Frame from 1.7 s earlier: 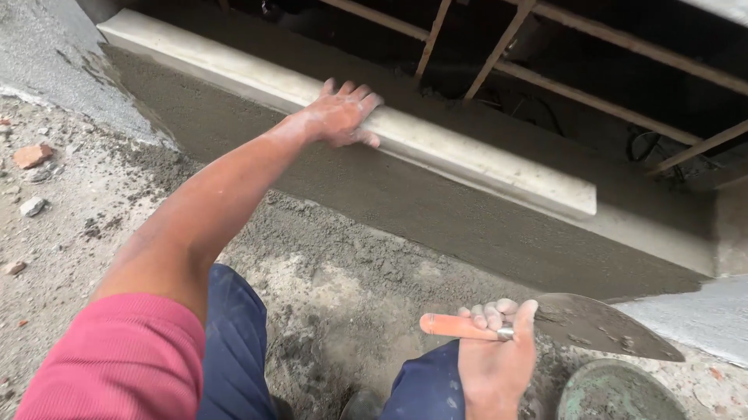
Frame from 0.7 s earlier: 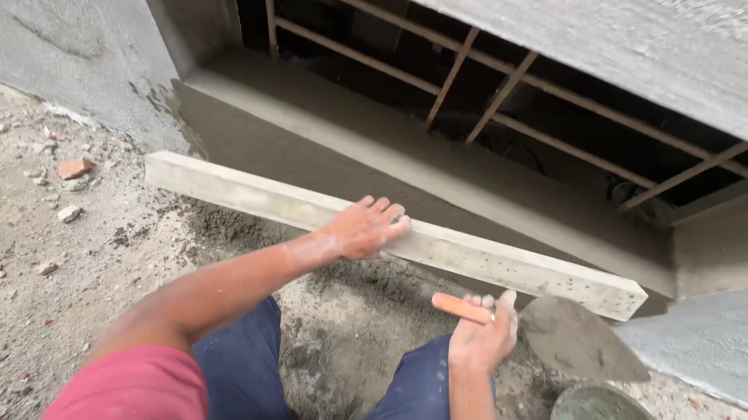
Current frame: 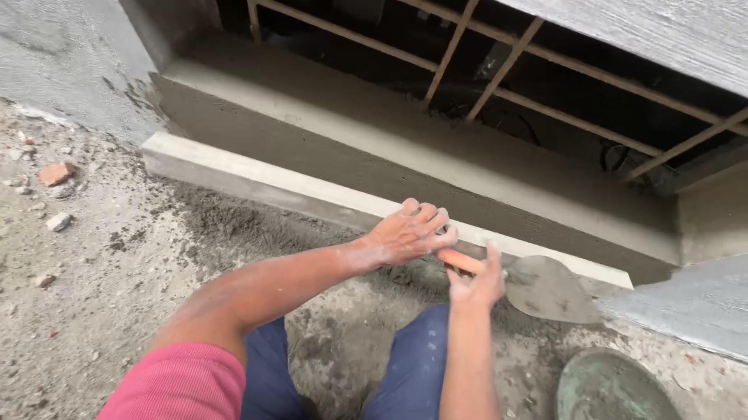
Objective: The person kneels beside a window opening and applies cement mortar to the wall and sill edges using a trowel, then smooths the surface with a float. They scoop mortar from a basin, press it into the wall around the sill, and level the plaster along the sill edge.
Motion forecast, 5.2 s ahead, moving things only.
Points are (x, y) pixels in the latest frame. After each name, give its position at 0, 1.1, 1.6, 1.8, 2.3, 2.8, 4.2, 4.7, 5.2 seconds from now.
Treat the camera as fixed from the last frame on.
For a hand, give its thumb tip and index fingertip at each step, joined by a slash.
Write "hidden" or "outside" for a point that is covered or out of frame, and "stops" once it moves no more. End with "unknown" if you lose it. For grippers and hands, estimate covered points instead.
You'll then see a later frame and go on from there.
long aluminium straightedge: (383, 224) (418, 208) (412, 206) (416, 206) (415, 199) (412, 196) (423, 200) (409, 192) (412, 192)
trowel with orange handle: (524, 280) (528, 270) (524, 267) (529, 268) (529, 265) (526, 261) (531, 267) (518, 257) (520, 256)
left hand: (426, 239)/(450, 231) (377, 189)/(365, 194) (373, 186)/(362, 196) (374, 186)/(361, 197) (375, 182)/(364, 193) (372, 179)/(359, 192) (379, 181)/(369, 185) (373, 172)/(363, 182) (373, 172)/(361, 181)
right hand: (495, 246)/(487, 251) (506, 232)/(493, 231) (509, 231)/(497, 232) (511, 230)/(496, 230) (513, 228)/(499, 227) (509, 228)/(494, 228) (515, 234)/(505, 228) (502, 224)/(493, 229) (501, 221)/(494, 228)

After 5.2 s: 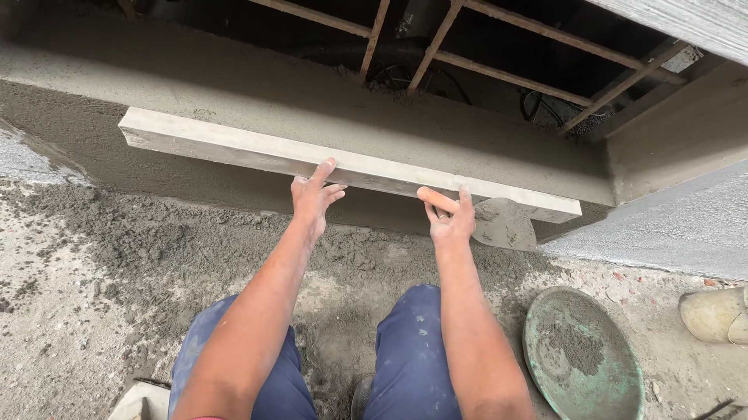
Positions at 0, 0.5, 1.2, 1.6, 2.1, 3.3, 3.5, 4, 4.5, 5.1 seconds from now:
long aluminium straightedge: (374, 174) (373, 173) (358, 176) (360, 177) (370, 192) stops
trowel with orange handle: (486, 218) (487, 218) (483, 217) (483, 219) (468, 245) (397, 274) (402, 298) (433, 304) (461, 233) (507, 225)
left hand: (331, 160)/(316, 171) (330, 161)/(307, 175) (320, 166)/(305, 178) (324, 177)/(312, 189) (333, 196)/(354, 207) (349, 203)/(358, 219) (353, 198)/(360, 216) (355, 195)/(367, 210) stops
right hand: (465, 189)/(456, 196) (465, 189)/(457, 193) (462, 192)/(448, 192) (464, 193)/(446, 188) (436, 251)/(432, 253) (400, 284)/(409, 272) (415, 305)/(423, 287) (449, 307)/(456, 297) (472, 257)/(455, 231) (517, 244)/(511, 228)

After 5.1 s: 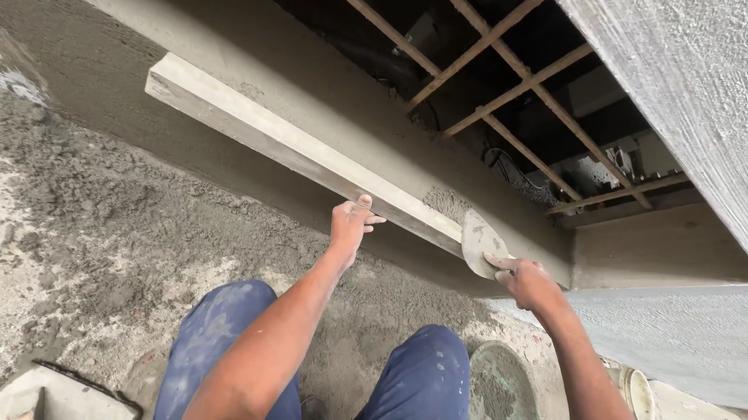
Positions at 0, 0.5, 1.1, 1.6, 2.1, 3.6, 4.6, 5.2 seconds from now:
long aluminium straightedge: (383, 199) (388, 200) (377, 199) (373, 193) (369, 191) (381, 188) (375, 186) (382, 190)
trowel with orange handle: (491, 258) (538, 300) (438, 232) (441, 228) (483, 234) (493, 232) (432, 211) (516, 256)
right hand: (497, 275)/(492, 261) (538, 306)/(531, 288) (433, 247)/(421, 227) (448, 242)/(437, 220) (487, 245)/(482, 224) (497, 229)/(485, 223) (438, 223)/(431, 204) (514, 262)/(505, 251)

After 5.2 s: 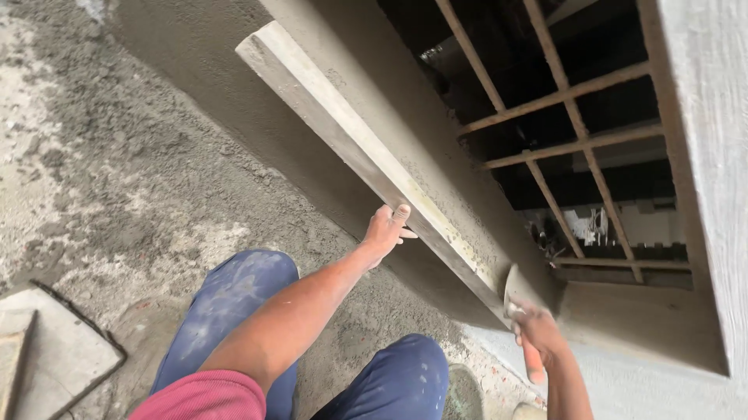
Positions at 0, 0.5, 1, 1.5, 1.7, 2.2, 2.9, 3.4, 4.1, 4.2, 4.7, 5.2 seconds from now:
trowel with orange handle: (518, 308) (463, 262) (513, 296) (440, 238) (465, 257) (510, 302) (515, 297) (479, 267) (528, 314) (511, 292) (424, 208) (539, 292)
right hand: (514, 313)/(507, 300) (468, 278)/(463, 256) (510, 307)/(511, 290) (444, 253)/(440, 227) (466, 269)/(464, 247) (509, 311)/(499, 287) (513, 308)/(513, 288) (477, 283)/(471, 256) (523, 315)/(519, 299) (510, 296)/(503, 275) (448, 245)/(459, 223) (541, 292)/(544, 291)

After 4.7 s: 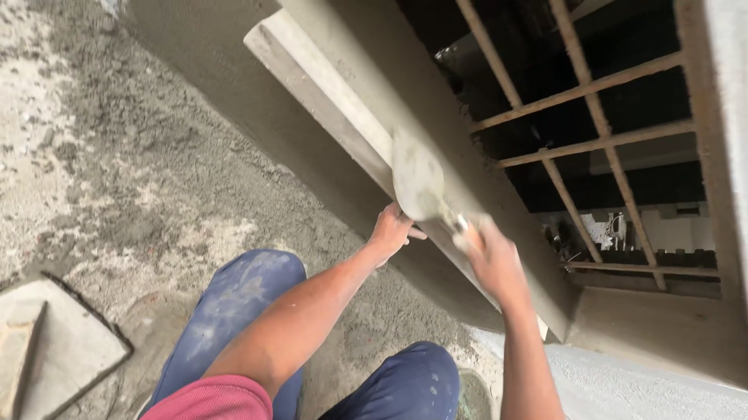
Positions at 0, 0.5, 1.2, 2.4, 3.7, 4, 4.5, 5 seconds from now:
long aluminium straightedge: (425, 210) (426, 203) (436, 218) (424, 206) (429, 194) (431, 193) (392, 153) (432, 192)
trowel with orange handle: (432, 201) (549, 290) (513, 251) (470, 184) (388, 36) outside outside (392, 33)
left hand: (416, 203)/(415, 207) (417, 197)/(410, 213) (424, 210)/(415, 220) (415, 197)/(402, 203) (426, 191)/(412, 199) (425, 187)/(415, 200) (419, 183)/(413, 196) (429, 188)/(415, 198)
right hand: (456, 238)/(468, 217) (552, 291)/(555, 290) (524, 269)/(533, 250) (480, 201)/(478, 196) (400, 49)/(403, 46) (368, 5)/(366, 5) outside (403, 43)/(405, 45)

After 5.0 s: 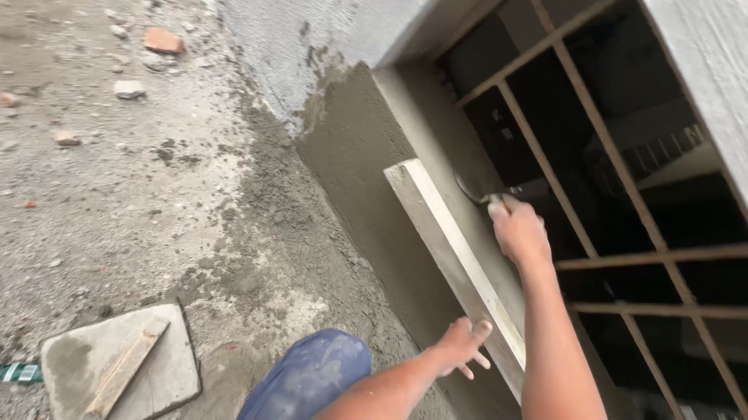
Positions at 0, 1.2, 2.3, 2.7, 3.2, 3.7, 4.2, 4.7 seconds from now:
long aluminium straightedge: (494, 327) (493, 333) (501, 353) (506, 343) (502, 328) (506, 322) stops
trowel with orange handle: (486, 192) (561, 399) (401, 406) (419, 396) outside (635, 337) (645, 344) (591, 341)
left hand: (493, 322)/(475, 328) (486, 326)/(470, 335) (491, 342)/(466, 348) (495, 334)/(468, 343) (497, 325)/(473, 334) (502, 322)/(473, 329) stops
right hand: (495, 202)/(494, 201) (570, 412)/(580, 405) (388, 415)/(392, 418) (412, 411)/(419, 414) outside (622, 376)/(643, 353) (634, 372)/(651, 363) (595, 355)/(592, 348)

